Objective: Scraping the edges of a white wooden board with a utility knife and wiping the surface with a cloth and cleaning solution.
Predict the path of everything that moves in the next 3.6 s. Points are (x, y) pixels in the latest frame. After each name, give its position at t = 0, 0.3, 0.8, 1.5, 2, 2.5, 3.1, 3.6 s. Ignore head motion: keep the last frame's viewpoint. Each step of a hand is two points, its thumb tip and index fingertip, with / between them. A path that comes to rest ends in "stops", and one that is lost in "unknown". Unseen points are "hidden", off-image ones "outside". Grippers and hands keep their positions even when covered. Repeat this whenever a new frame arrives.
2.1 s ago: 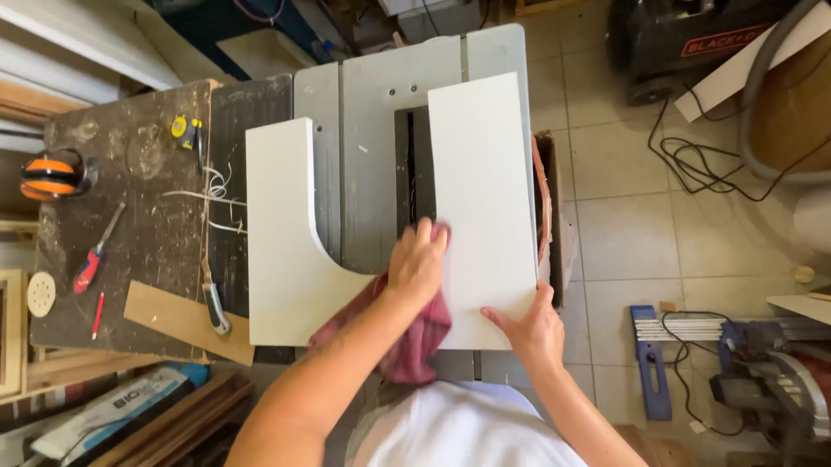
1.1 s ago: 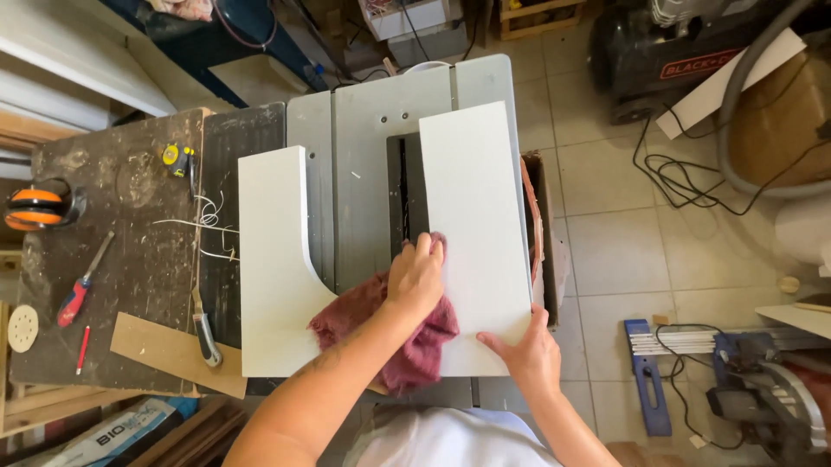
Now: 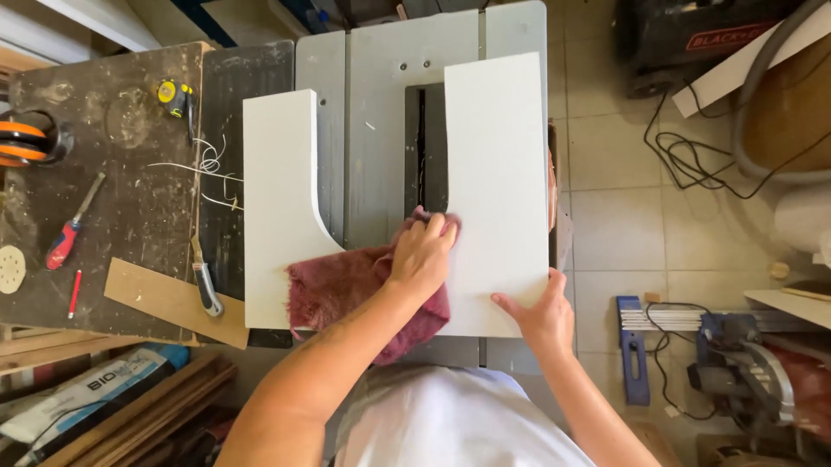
dark red cloth: (353, 288) (345, 284) (349, 287) (314, 301) (330, 303) (311, 327) (250, 377) outside
left hand: (438, 246)/(447, 234) (430, 255)/(440, 242) (434, 248)/(441, 238) (402, 273)/(409, 268) (414, 266)/(420, 258) (381, 288)/(403, 276) (260, 394)/(227, 386) outside
right hand: (491, 298)/(546, 275) (491, 297)/(545, 276) (490, 296)/(546, 276) (490, 292)/(546, 275) (490, 293)/(546, 277) (494, 294)/(548, 268) (283, 376)/(295, 360) outside

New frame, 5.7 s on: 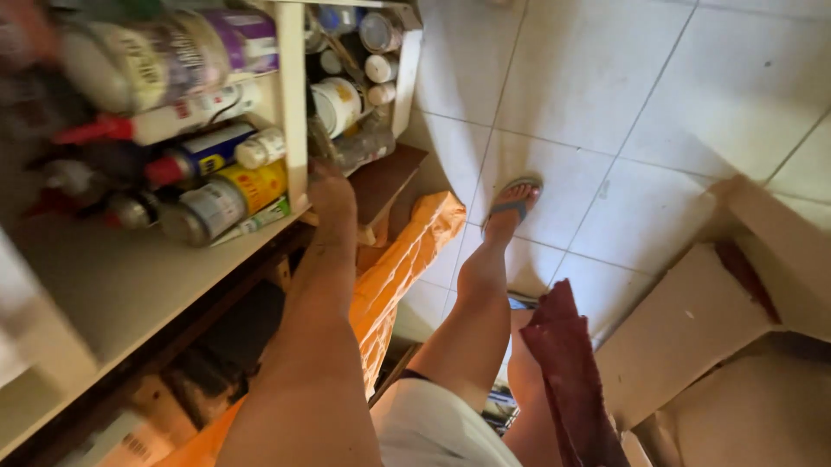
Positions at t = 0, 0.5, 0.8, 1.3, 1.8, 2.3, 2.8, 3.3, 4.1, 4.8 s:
dark red cloth: hidden (579, 340) outside outside outside outside outside outside outside outside
clear plastic bottle: (360, 147) (364, 147) (419, 204) outside hidden hidden outside outside outside hidden
left hand: (331, 173)/(318, 165) (341, 182)/(338, 184) (400, 231)/(401, 221) outside unknown

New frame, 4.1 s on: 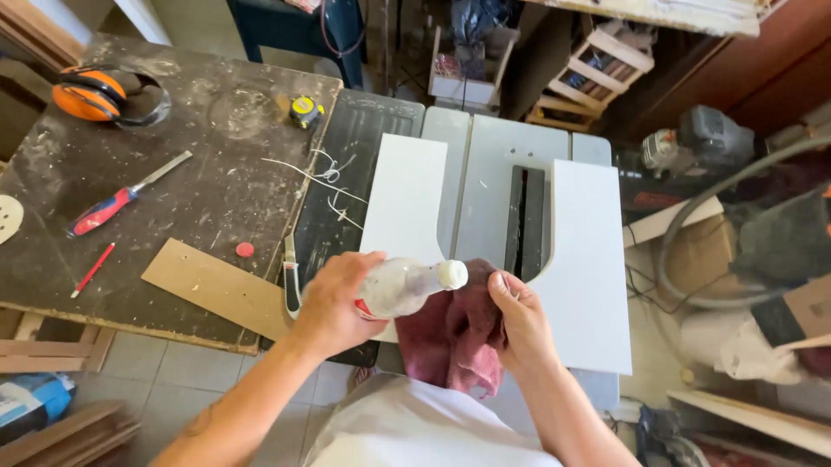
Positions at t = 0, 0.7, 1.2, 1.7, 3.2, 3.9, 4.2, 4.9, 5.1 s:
dark red cloth: (452, 335) (442, 333) (433, 331) (427, 332) (338, 308) (323, 347) (353, 319) (356, 318) (362, 317)
clear plastic bottle: (396, 288) (338, 291) (315, 291) (304, 293) (164, 197) (159, 204) stops
left hand: (388, 314)/(385, 259) (327, 302)/(359, 263) (309, 302)/(347, 268) (302, 299)/(340, 268) (200, 208)/(140, 188) (318, 338)/(315, 330) (371, 267)/(367, 269) (420, 283)/(416, 278) (423, 284)/(425, 282)
right hand: (485, 276)/(475, 280) (461, 292)/(448, 276) (442, 296)/(430, 281) (435, 298)/(423, 285) (372, 270)/(359, 261) (358, 329)/(357, 319) (505, 342)/(517, 327) (574, 325)/(595, 304) (575, 326)/(595, 306)

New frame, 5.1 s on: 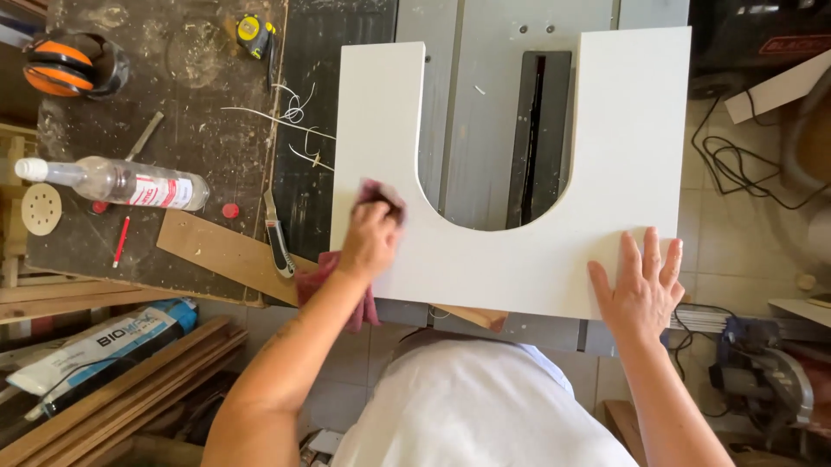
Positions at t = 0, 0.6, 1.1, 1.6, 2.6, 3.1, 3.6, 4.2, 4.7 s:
dark red cloth: (335, 275) (341, 270) (370, 281) (382, 279) (375, 276) (372, 254) (371, 230) (380, 181) (336, 244)
left hand: (403, 231)/(406, 228) (413, 227)/(417, 217) (441, 240)/(447, 230) (406, 185)/(406, 170) (408, 199)/(413, 190) (408, 160)/(412, 140) (411, 129)/(413, 106) (418, 61)/(420, 38) (424, 226)/(431, 211)
right hand: (594, 265)/(627, 236) (594, 263)/(626, 235) (594, 262)/(628, 235) (592, 265)/(627, 236) (589, 246)/(636, 217) stops

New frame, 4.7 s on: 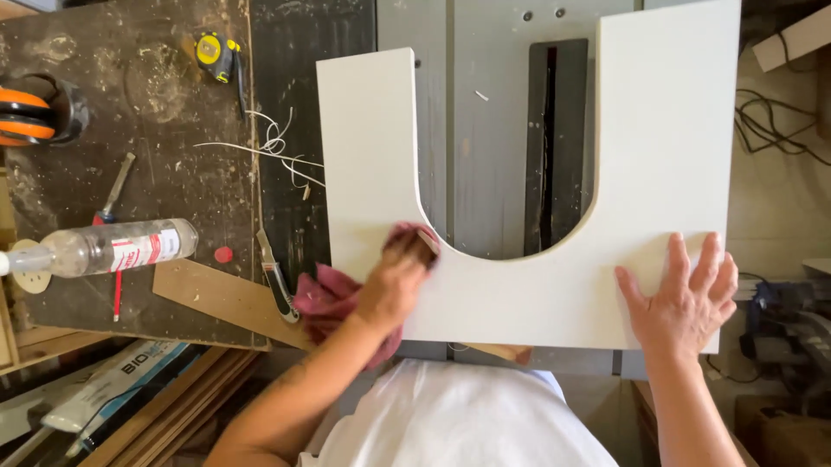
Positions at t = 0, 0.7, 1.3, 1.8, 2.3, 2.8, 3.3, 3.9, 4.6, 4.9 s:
dark red cloth: (340, 298) (373, 326) (360, 327) (371, 331) (430, 345) (471, 343) (489, 288) (512, 343) (530, 337) (547, 344)
left hand: (434, 266)/(440, 248) (462, 289)/(463, 286) (450, 281)/(449, 265) (477, 293)/(475, 279) (526, 296)/(520, 281) (557, 291)/(550, 273) (525, 301)/(518, 283) (586, 291)/(581, 268) (614, 299)/(614, 275) (604, 298)/(604, 275)
right hand: (622, 270)/(677, 235) (626, 276)/(680, 236) (624, 275)/(678, 238) (622, 273)/(681, 237) (653, 279)/(712, 240) (660, 282)/(711, 245) (661, 283)/(713, 246) (658, 283)/(711, 246) (654, 283)/(704, 245) (666, 268)/(701, 244)

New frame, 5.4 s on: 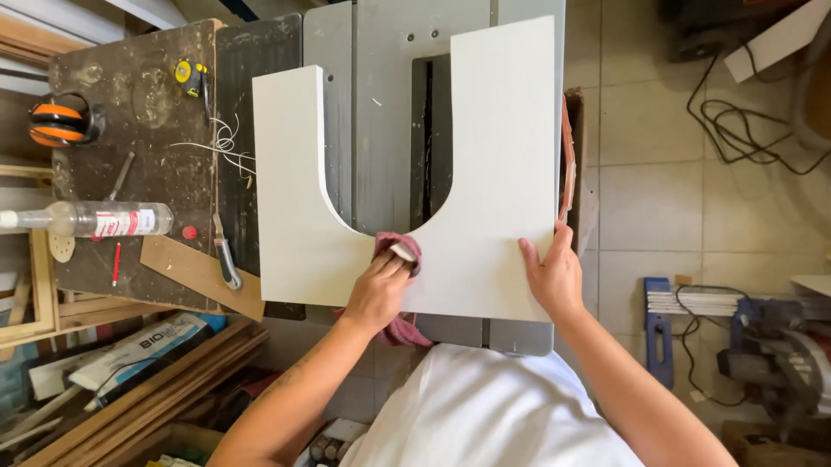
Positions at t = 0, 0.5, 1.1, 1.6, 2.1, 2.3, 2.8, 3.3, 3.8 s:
dark red cloth: (396, 279) (389, 297) (380, 293) (389, 295) (382, 291) (389, 292) (411, 286) (422, 276) (421, 276)
left hand: (417, 276)/(417, 256) (432, 256)/(434, 236) (445, 241)/(446, 220) (449, 233)/(451, 212) (443, 241)/(444, 218) (444, 240)/(445, 218) (457, 210)/(458, 189) (460, 172)/(456, 158) (453, 190)/(451, 174)

